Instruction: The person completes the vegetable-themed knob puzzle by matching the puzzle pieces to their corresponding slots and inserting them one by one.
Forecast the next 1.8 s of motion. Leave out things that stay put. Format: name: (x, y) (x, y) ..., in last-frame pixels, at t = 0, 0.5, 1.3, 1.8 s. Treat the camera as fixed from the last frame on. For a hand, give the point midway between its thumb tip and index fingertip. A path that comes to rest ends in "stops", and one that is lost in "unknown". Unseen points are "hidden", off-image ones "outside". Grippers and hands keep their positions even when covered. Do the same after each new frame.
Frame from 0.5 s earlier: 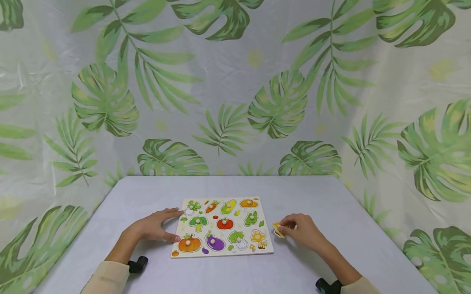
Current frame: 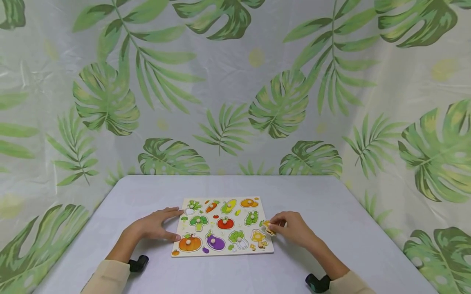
yellow mushroom puzzle piece: (268, 228) (260, 233) (259, 238) hidden
right hand: (271, 225) (263, 228) (260, 236) unknown

